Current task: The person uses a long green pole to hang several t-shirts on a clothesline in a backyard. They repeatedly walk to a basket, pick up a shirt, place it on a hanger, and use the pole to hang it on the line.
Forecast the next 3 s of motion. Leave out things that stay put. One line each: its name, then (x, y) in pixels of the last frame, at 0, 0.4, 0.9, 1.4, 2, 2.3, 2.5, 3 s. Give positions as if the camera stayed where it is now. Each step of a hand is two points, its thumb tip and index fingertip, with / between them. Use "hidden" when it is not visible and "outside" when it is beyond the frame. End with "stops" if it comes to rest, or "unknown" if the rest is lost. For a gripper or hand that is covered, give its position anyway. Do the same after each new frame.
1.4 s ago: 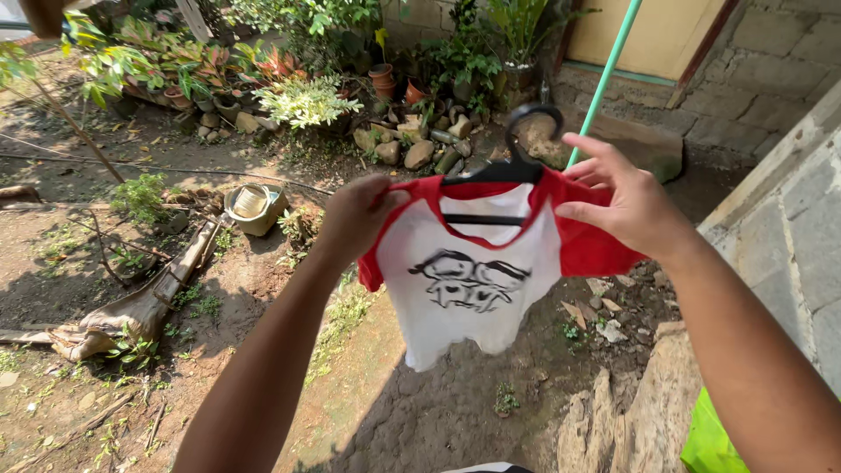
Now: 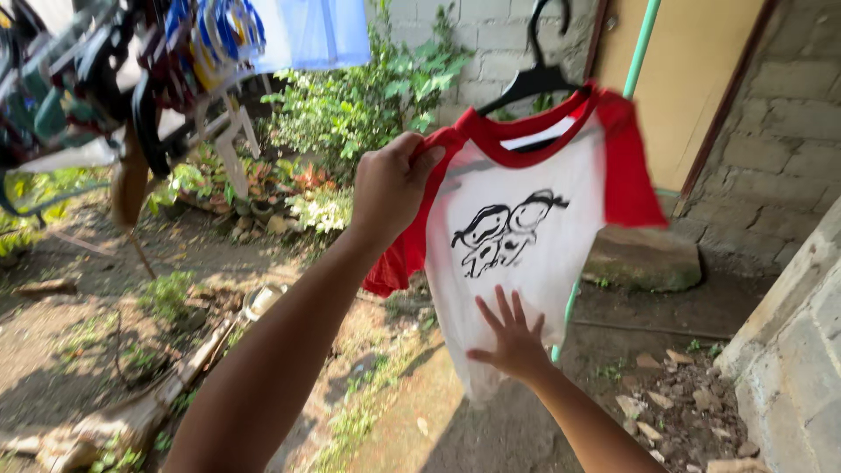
red and white cartoon t-shirt on a black hanger: (510, 230) (487, 140) (492, 145) (501, 129) (513, 127) (526, 90) (527, 118) (502, 92)
left hand: (440, 147)/(426, 155) (459, 3)/(457, 6) outside outside outside outside (438, 8)/(446, 3) (521, 105)/(501, 69)
right hand: (466, 353)/(480, 295) (514, 215)/(537, 159) (529, 131)/(571, 53) (551, 142)/(598, 68) (557, 136)/(604, 60) (563, 135)/(606, 60) (562, 136)/(603, 63) (593, 182)/(643, 113)

